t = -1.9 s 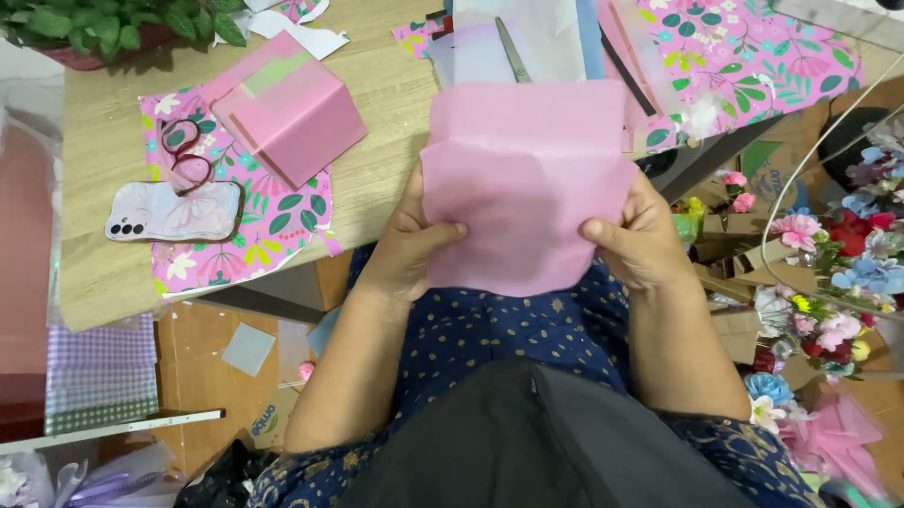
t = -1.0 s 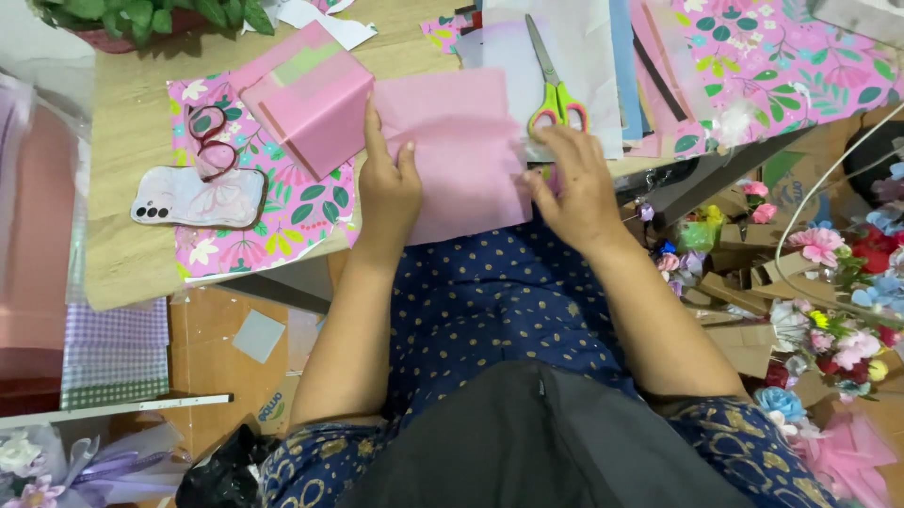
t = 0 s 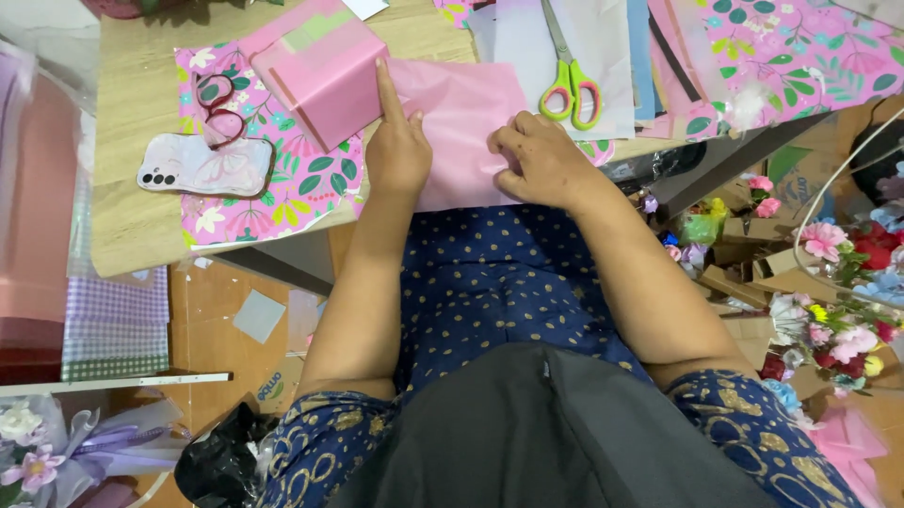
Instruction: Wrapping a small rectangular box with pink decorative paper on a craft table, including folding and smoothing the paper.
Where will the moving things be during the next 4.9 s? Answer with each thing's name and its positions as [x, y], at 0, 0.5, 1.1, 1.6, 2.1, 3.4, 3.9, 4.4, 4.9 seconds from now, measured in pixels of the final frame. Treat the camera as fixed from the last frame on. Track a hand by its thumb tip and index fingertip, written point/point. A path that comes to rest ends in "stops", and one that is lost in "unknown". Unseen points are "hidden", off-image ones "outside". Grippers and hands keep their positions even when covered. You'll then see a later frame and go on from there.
left hand: [415, 117]/[379, 64] [414, 123]/[404, 64] [481, 130]/[411, 95] [481, 130]/[404, 93] [481, 131]/[404, 93] [481, 132]/[404, 93] [482, 131]/[402, 93] [477, 132]/[401, 93] [475, 133]/[405, 92]
right hand: [501, 178]/[494, 153] [501, 180]/[495, 154] [501, 180]/[506, 162] [501, 184]/[496, 150] [501, 185]/[500, 156] [486, 142]/[498, 139] [509, 203]/[518, 204] [731, 109]/[728, 113] [764, 105]/[761, 126]

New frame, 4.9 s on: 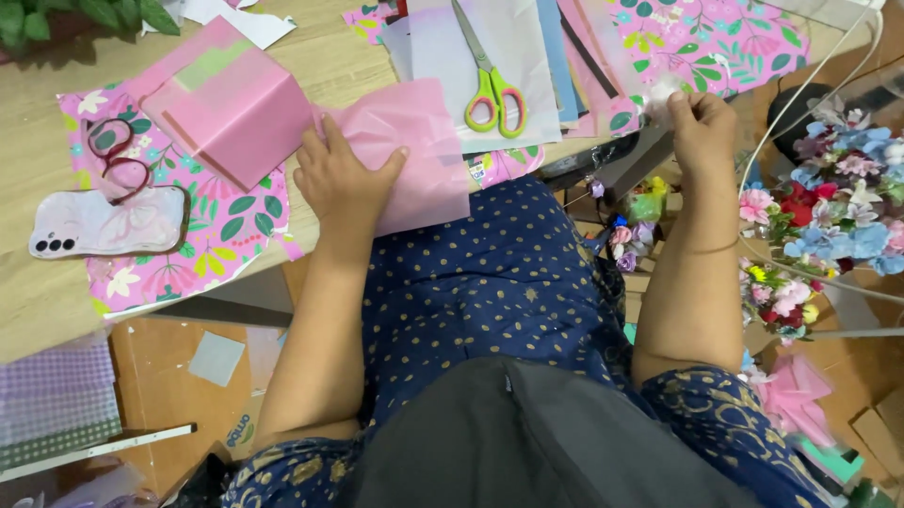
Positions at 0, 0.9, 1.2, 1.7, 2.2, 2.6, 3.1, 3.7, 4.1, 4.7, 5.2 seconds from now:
pink paper sheet: [398, 155] [409, 72] [452, 41] [473, 70] stops
pink wrapped box: [229, 106] [229, 106] [229, 106] [229, 106] [229, 106] [247, 104] [379, 149] [406, 157] [407, 161] stops
green and pink scissors: [487, 75] [518, 101] [533, 76] [562, 30] [493, 82] [485, 68] [495, 82] stops
left hand: [403, 149]/[323, 116] [365, 97]/[319, 41] [408, 63]/outside [440, 78]/[401, 22] [354, 75]/[289, 12] [197, 83]/[138, 73] [340, 174]/[294, 130] [402, 235]/[381, 194] [404, 240]/[391, 215] [377, 239]/[386, 252] [384, 233]/[391, 259]
right hand: [676, 93]/[676, 112] [508, 130]/[516, 78] [471, 134]/[501, 85] [523, 93]/[557, 42] [475, 138]/[489, 94] [443, 144]/[459, 98] [412, 205]/[433, 114] [443, 215]/[432, 157] [441, 229]/[429, 169] [433, 239]/[434, 174] [415, 235]/[437, 177]

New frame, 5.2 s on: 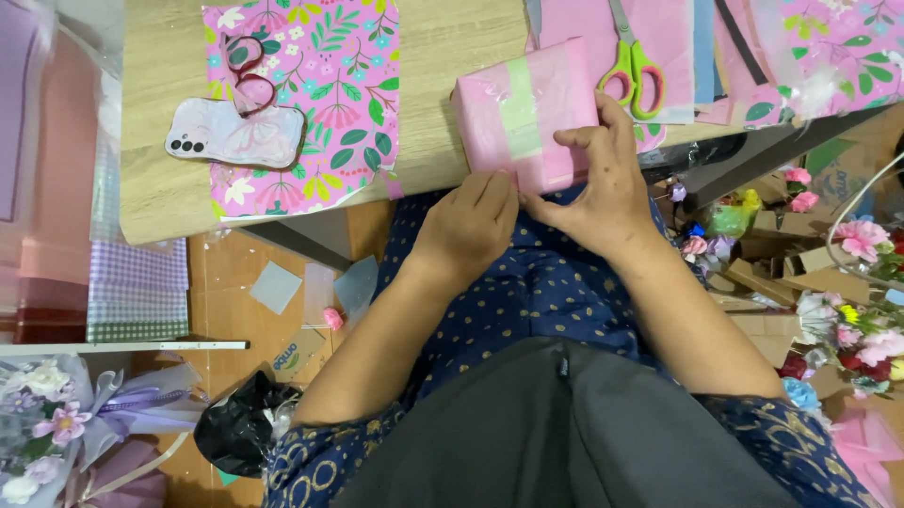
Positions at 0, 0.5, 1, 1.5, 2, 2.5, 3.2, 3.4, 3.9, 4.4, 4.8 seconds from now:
pink wrapped box: [525, 117] [525, 114] [526, 110] [526, 109] [527, 112] [538, 115] [543, 116] [545, 117] [541, 121] [534, 122] [532, 128]
left hand: [506, 182]/[503, 210] [514, 184]/[508, 191] [507, 190]/[500, 183] [512, 189]/[507, 176] [523, 156]/[517, 110] [528, 150]/[525, 87] [517, 146]/[520, 90] [519, 147]/[519, 91] [516, 152]/[495, 88] [513, 179]/[443, 131] [543, 201]/[470, 151]
right hand: [523, 193]/[564, 136] [524, 193]/[558, 139] [527, 188]/[554, 135] [529, 178]/[538, 168] [531, 173]/[532, 173] [533, 188]/[534, 185] [869, 75]/[870, 97] [822, 89]/[826, 103] [849, 78]/[898, 58] [593, 154]/[602, 134] [555, 187]/[580, 152]

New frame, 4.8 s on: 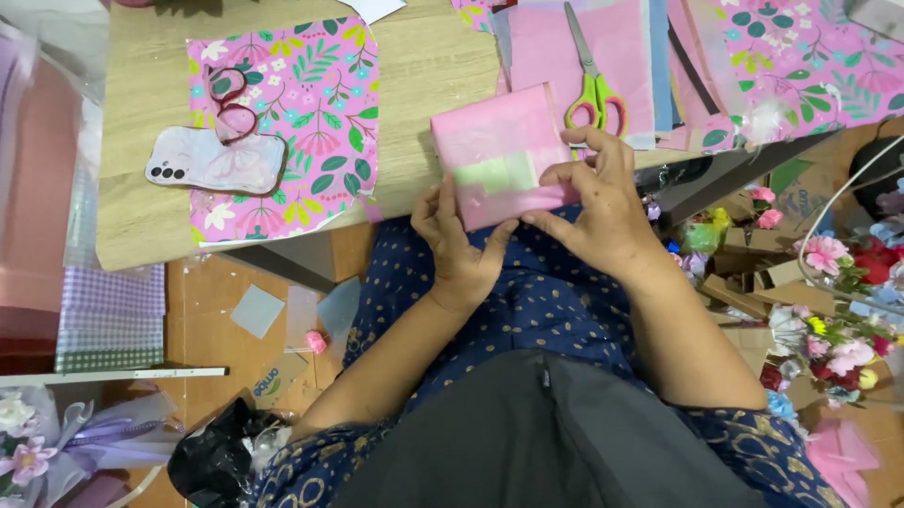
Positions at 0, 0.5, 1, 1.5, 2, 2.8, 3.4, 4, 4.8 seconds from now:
pink wrapped box: [504, 155] [503, 171] [521, 177] [519, 165] [526, 172] [528, 169] [528, 168] [524, 153] [525, 144]
left hand: [517, 223]/[447, 176] [448, 196]/[422, 157] [501, 199]/[433, 159] [523, 206]/[420, 132] [500, 196]/[476, 157] [520, 208]/[511, 216] [513, 200]/[508, 208] [493, 170]/[492, 177] [554, 213]/[491, 133]
right hand: [528, 210]/[550, 177] [502, 236]/[507, 199] [521, 232]/[533, 226] [530, 245]/[540, 222] [521, 219]/[525, 216] [525, 212]/[534, 213] [522, 216]/[534, 220] [551, 212]/[557, 211] [560, 189]/[568, 193]

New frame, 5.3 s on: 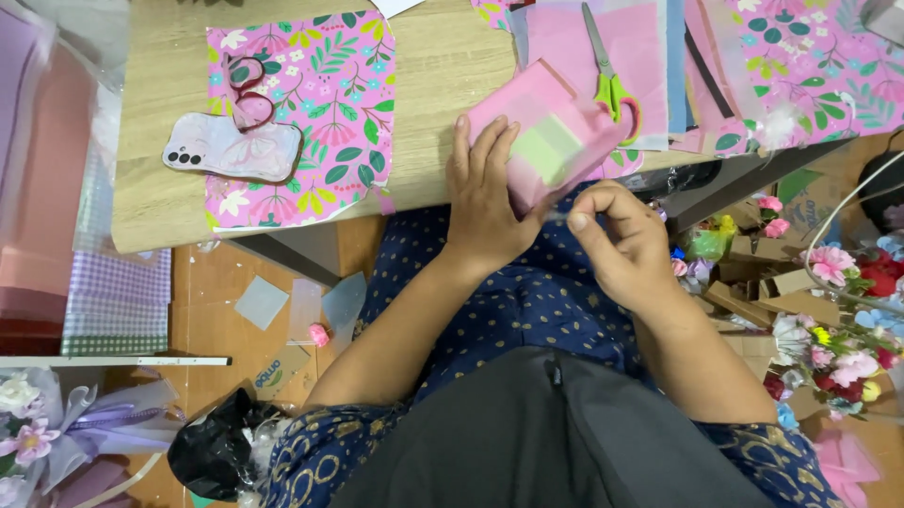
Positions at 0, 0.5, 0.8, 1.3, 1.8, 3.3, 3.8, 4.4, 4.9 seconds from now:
pink wrapped box: [541, 135] [531, 128] [531, 129] [533, 132] [536, 138] [542, 119] [538, 128] [518, 126] [526, 124]
left hand: [555, 194]/[513, 127] [545, 197]/[507, 138] [545, 197]/[511, 150] [539, 198]/[501, 180] [517, 207]/[494, 177] [473, 174]/[453, 130] [480, 179]/[445, 123] [516, 186]/[460, 119] [535, 189]/[529, 147]
right hand: [574, 211]/[573, 219] [822, 100]/[810, 123] [780, 136]/[773, 139] [728, 124]/[738, 114] [579, 181]/[623, 155] [597, 167]/[615, 126] [584, 152]/[625, 113] [525, 204]/[600, 115] [565, 179]/[578, 159]

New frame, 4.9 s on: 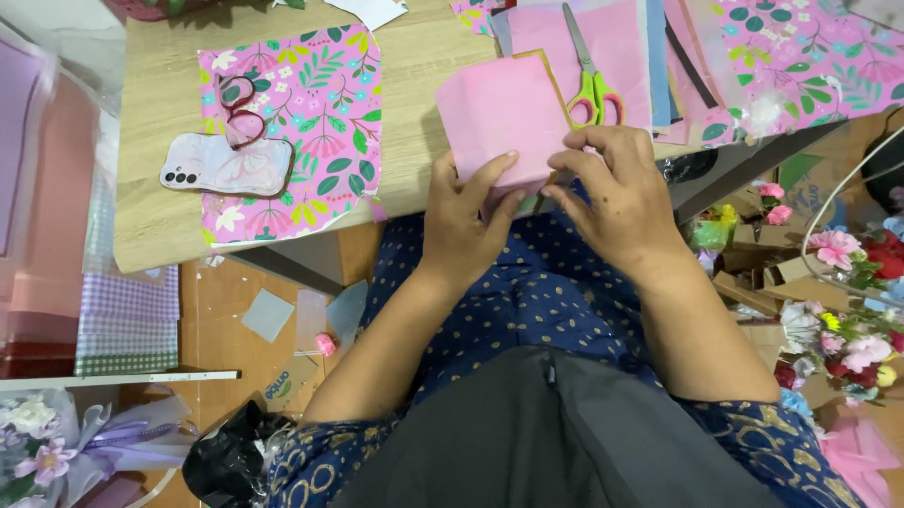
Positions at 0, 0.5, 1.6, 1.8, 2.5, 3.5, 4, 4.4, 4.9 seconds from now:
pink wrapped box: [506, 127] [508, 123] [494, 108] [501, 109] [504, 106] [488, 107] [482, 104] [488, 103] [522, 143]
left hand: [519, 190]/[509, 150] [527, 182]/[509, 154] [511, 158]/[486, 133] [508, 166]/[461, 123] [540, 186]/[535, 177] [518, 181]/[506, 187] [503, 180]/[497, 176] [511, 168]/[502, 176] [534, 172]/[538, 154]
right hand: [550, 178]/[559, 158] [560, 180]/[566, 186] [546, 193]/[542, 181] [554, 191]/[547, 174] [531, 209]/[571, 186] [657, 137]/[655, 139] [772, 114]/[759, 129] [762, 132]/[778, 112] [524, 224]/[574, 162]

